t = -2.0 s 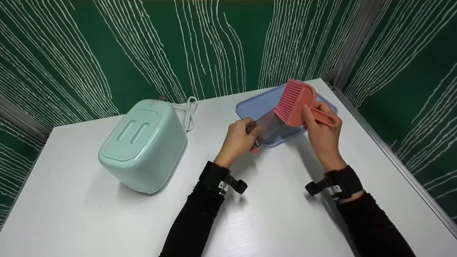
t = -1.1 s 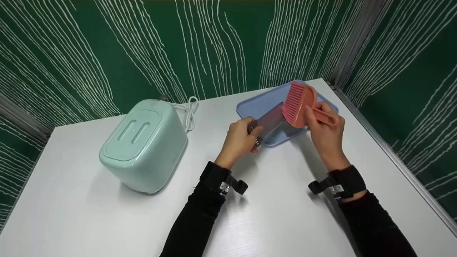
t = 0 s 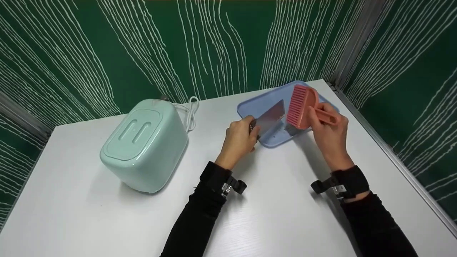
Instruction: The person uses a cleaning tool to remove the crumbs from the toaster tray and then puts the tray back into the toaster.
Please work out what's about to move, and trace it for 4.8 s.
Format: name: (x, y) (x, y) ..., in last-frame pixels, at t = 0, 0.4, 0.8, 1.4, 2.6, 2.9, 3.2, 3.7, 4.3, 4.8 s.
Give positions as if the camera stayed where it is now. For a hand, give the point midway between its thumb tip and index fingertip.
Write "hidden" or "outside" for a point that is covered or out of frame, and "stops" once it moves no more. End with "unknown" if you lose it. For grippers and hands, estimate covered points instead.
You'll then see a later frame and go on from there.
metal toaster crumb tray: (270, 118) (267, 118) (258, 120) (259, 120) (268, 117) (269, 117) (270, 116) (271, 116) (270, 114) (266, 110)
coral hand brush with pink bristles: (306, 108) (302, 108) (292, 111) (290, 115) (299, 110) (300, 109) (301, 109) (303, 109) (304, 106) (297, 113)
right hand: (319, 106) (318, 104) (307, 108) (303, 112) (311, 110) (314, 110) (315, 110) (315, 109) (321, 104) (315, 109)

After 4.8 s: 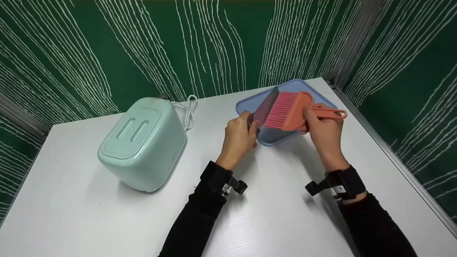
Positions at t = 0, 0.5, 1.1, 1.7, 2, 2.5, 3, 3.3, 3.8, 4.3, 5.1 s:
metal toaster crumb tray: (265, 109) (266, 110) (270, 110) (273, 111) (275, 111) (275, 113) (273, 113) (274, 114) (273, 114) (271, 113) (258, 121)
coral hand brush with pink bristles: (296, 111) (299, 110) (309, 107) (314, 107) (316, 106) (317, 105) (316, 104) (314, 103) (315, 105) (314, 103) (292, 111)
right hand: (314, 107) (317, 107) (324, 104) (328, 104) (329, 103) (330, 103) (329, 101) (327, 101) (327, 103) (328, 101) (308, 108)

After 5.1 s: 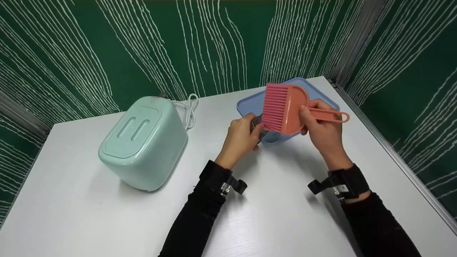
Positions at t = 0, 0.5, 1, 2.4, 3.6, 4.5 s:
metal toaster crumb tray: (258, 120) (261, 118) (267, 115) (272, 113) (273, 113) (275, 111)
coral hand brush with pink bristles: (293, 110) (293, 112) (297, 110) (305, 104) (308, 102) (311, 104)
right hand: (309, 107) (307, 109) (312, 109) (318, 105) (320, 104) (323, 103)

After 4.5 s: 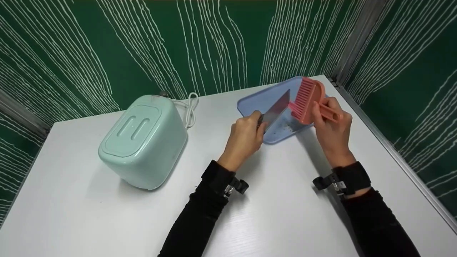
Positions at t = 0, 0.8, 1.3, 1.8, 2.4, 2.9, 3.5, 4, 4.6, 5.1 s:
metal toaster crumb tray: (276, 110) (277, 109) (277, 109) (277, 109) (273, 106) (266, 101) (254, 96) (242, 89) (229, 84) (230, 86)
coral hand brush with pink bristles: (311, 103) (311, 105) (311, 106) (311, 106) (307, 106) (297, 107) (282, 111) (272, 115) (257, 128) (243, 143)
left hand: (272, 122) (273, 121) (273, 121) (272, 121) (268, 119) (262, 113) (254, 108) (243, 102) (230, 98) (231, 98)
right hand: (324, 102) (324, 104) (324, 105) (324, 105) (319, 105) (309, 108) (295, 114) (286, 122) (271, 135) (259, 148)

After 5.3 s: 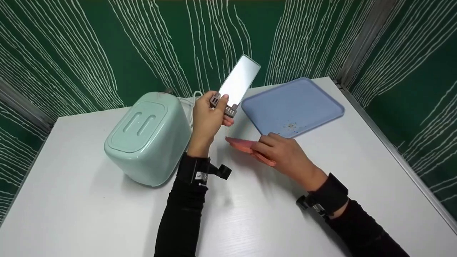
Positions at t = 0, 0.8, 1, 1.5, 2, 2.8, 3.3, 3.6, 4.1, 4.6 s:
metal toaster crumb tray: (237, 84) (238, 84) (238, 84) (238, 85) (238, 85) (239, 85) (241, 86) (242, 87) (235, 93) (224, 102)
coral hand brush with pink bristles: (248, 148) (245, 158) (244, 160) stops
left hand: (237, 96) (238, 97) (238, 97) (238, 97) (238, 97) (238, 97) (239, 98) (239, 98) (231, 105) (218, 118)
right hand: (262, 150) (264, 159) (262, 163) (261, 168) (262, 162) (272, 137) (280, 129) (283, 127) (282, 127) (277, 128)

